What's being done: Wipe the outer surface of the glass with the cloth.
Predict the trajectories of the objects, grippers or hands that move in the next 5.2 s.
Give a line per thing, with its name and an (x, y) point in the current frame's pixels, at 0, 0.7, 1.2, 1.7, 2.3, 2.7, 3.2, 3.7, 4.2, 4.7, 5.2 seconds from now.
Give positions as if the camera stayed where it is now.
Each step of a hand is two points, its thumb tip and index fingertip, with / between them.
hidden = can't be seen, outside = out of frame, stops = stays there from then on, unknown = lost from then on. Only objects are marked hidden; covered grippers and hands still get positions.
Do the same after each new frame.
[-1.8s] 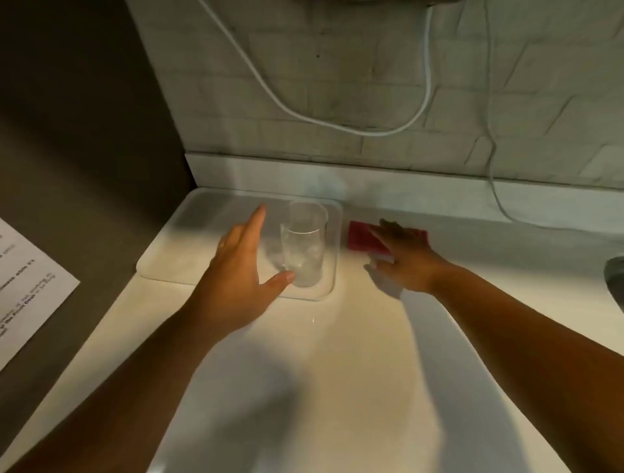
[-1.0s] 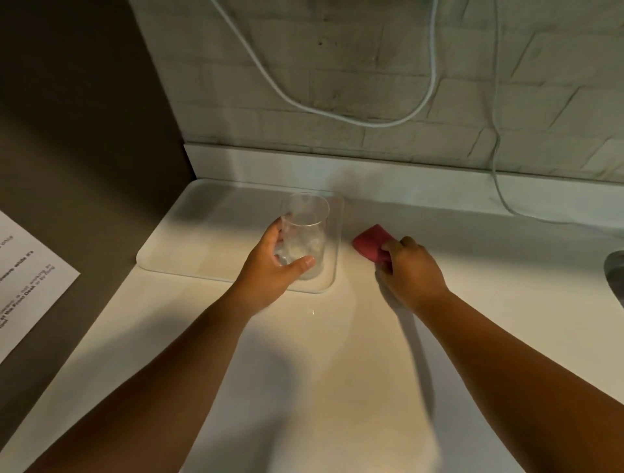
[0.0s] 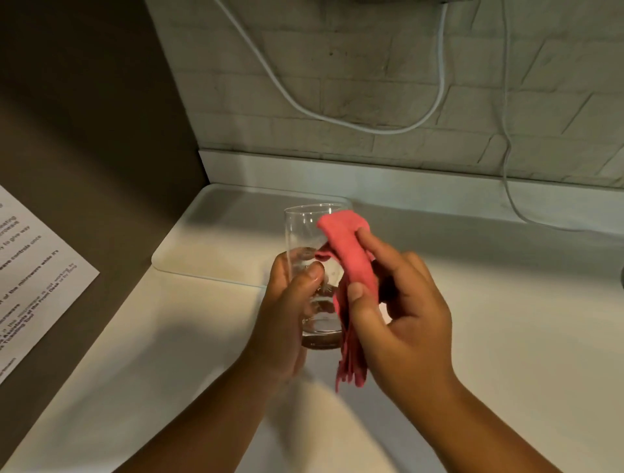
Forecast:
clear drinking glass: (317, 276) (315, 278) (314, 277) (308, 273) (304, 264) (315, 268) (307, 259) (321, 276) (309, 259) (302, 253) (301, 248)
pink cloth: (355, 285) (346, 288) (344, 270) (335, 282) (335, 298) (338, 264) (334, 278) (344, 264) (332, 261) (340, 290) (322, 255)
left hand: (325, 272)/(323, 254) (319, 265)/(326, 265) (304, 250)/(323, 259) (292, 253)/(315, 247) (292, 238)/(308, 246) (301, 242)/(321, 246) (290, 232)/(316, 250) (308, 245)/(323, 260) (289, 233)/(318, 244) (288, 226)/(305, 246) (278, 224)/(309, 236)
right hand: (357, 286)/(362, 232) (340, 265)/(343, 221) (338, 252)/(340, 201) (311, 301)/(314, 236) (334, 268)/(333, 215) (326, 265)/(318, 212) (322, 290)/(312, 233) (343, 226)/(339, 180) (318, 270)/(305, 222) (342, 249)/(336, 208) (314, 262)/(300, 215)

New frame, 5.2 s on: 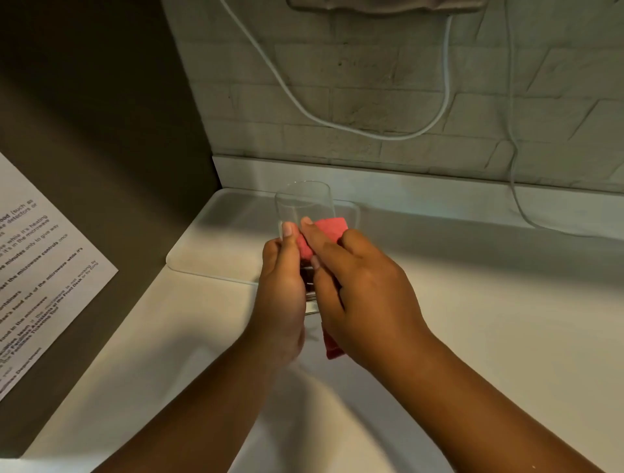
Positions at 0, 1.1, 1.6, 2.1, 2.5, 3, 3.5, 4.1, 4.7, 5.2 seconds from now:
clear drinking glass: (309, 248) (311, 258) (312, 255) (315, 261) (318, 260) (314, 254) (316, 251) (318, 253) (318, 252) (334, 265)
pink cloth: (329, 254) (395, 261) (384, 287) (342, 277) (330, 245) (331, 261) (347, 263) (336, 244) (332, 249) (357, 251)
left hand: (287, 225)/(317, 237) (281, 231)/(330, 246) (285, 233)/(330, 244) (293, 238)/(341, 262) (299, 244)/(327, 252) (297, 234)/(323, 251) (302, 229)/(319, 242) (302, 232)/(325, 243) (303, 231)/(326, 245) (316, 241)/(338, 250)
right hand: (321, 260)/(308, 216) (412, 214)/(411, 178) (400, 245)/(400, 203) (325, 300)/(317, 245) (313, 248)/(307, 205) (326, 268)/(315, 227) (348, 216)/(344, 181) (322, 233)/(315, 199) (319, 258)/(310, 220) (360, 199)/(361, 170)

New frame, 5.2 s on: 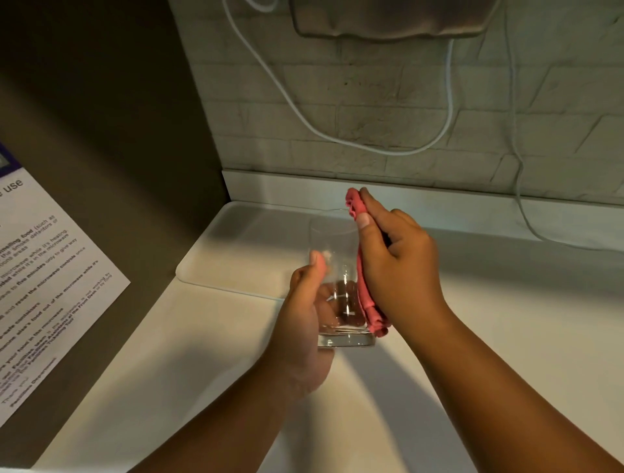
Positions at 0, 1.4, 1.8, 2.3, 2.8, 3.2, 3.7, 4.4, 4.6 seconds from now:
clear drinking glass: (340, 279) (332, 271) (329, 261) (337, 268) (324, 258) (340, 268) (348, 275) (310, 249) (320, 257)
pink cloth: (363, 265) (341, 277) (354, 267) (352, 257) (339, 255) (357, 250) (380, 259) (409, 279) (405, 287)
left hand: (322, 256)/(344, 264) (314, 259)/(347, 268) (309, 246)/(327, 242) (314, 250)/(334, 242) (297, 244)/(341, 252) (315, 253)/(336, 246) (322, 256)/(351, 252) (283, 226)/(335, 235) (295, 236)/(340, 244)
right hand: (365, 215)/(366, 187) (324, 291)/(317, 254) (359, 220)/(361, 187) (344, 215)/(340, 183) (320, 266)/(313, 232) (357, 197)/(358, 168) (390, 205)/(383, 190) (427, 225)/(426, 205) (417, 239)/(416, 211)

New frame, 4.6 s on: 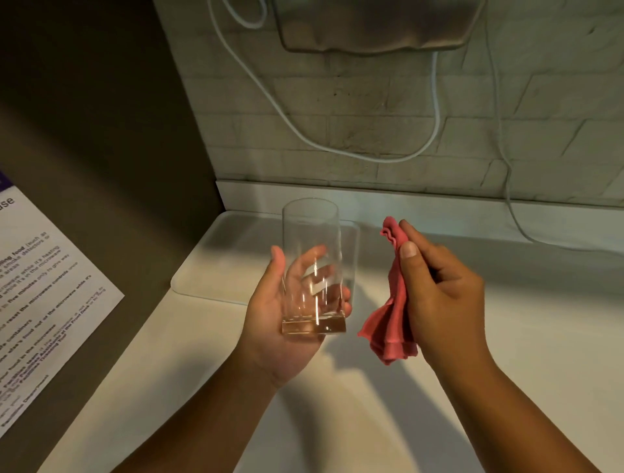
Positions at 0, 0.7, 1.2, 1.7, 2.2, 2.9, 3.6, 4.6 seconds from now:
clear drinking glass: (312, 266) (325, 274) (320, 264) (332, 271) (332, 268) (324, 265) (323, 260) (327, 268)
pink cloth: (396, 295) (345, 266) (334, 272) (352, 263) (337, 258) (336, 270) (401, 270) (362, 285)
left hand: (286, 246)/(333, 252) (298, 255)/(340, 254) (288, 247)/(338, 259) (305, 253)/(339, 252) (301, 253)/(347, 253) (296, 246)/(336, 254) (295, 244)/(333, 242) (309, 249)/(335, 246)
right hand: (407, 246)/(405, 219) (338, 221)/(335, 188) (317, 286)/(309, 247) (346, 220)/(345, 188) (323, 269)/(311, 231) (323, 278)/(315, 243) (414, 225)/(423, 193) (356, 283)/(350, 241)

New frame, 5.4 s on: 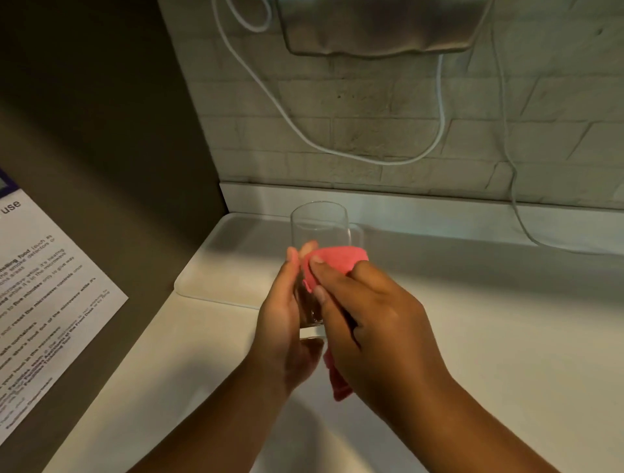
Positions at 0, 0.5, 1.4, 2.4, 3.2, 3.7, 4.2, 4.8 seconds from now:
clear drinking glass: (323, 270) (332, 272) (323, 264) (313, 259) (324, 272) (319, 270) (323, 264) (320, 263)
pink cloth: (338, 281) (357, 271) (358, 294) (418, 271) (336, 284) (352, 271) (336, 250) (336, 258)
left hand: (298, 251)/(329, 249) (314, 251)/(336, 243) (302, 244)/(322, 242) (312, 244)/(308, 232) (307, 252)/(345, 253) (303, 250)/(336, 244) (307, 246)/(348, 247) (305, 246)/(338, 254)
right hand: (322, 290)/(312, 253) (350, 224)/(349, 195) (350, 256)/(347, 225) (433, 205)/(427, 187) (320, 300)/(310, 264) (349, 219)/(346, 192) (318, 253)/(308, 221) (320, 262)/(308, 234)

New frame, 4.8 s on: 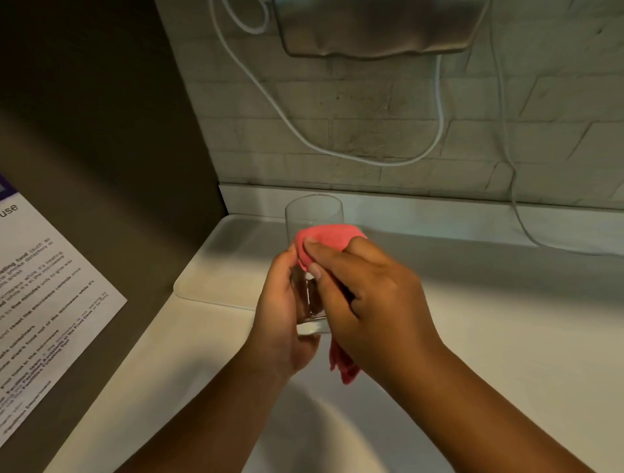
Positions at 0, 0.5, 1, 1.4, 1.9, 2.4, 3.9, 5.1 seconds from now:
clear drinking glass: (319, 265) (330, 274) (328, 278) (318, 256) (339, 282) (310, 259) (327, 269) (352, 303)
pink cloth: (333, 260) (350, 259) (326, 263) (358, 281) (354, 259) (415, 256) (330, 265) (367, 230)
left hand: (304, 248)/(337, 256) (317, 251)/(339, 248) (309, 257)/(347, 265) (306, 240)/(325, 235) (326, 258)/(348, 255) (296, 233)/(325, 233) (296, 246)/(340, 262) (331, 266)/(368, 276)
right hand: (318, 265)/(306, 237) (344, 205)/(343, 176) (304, 265)/(295, 239) (357, 232)/(357, 204) (348, 202)/(343, 178) (433, 191)/(419, 177) (312, 276)/(301, 251) (368, 178)/(365, 156)

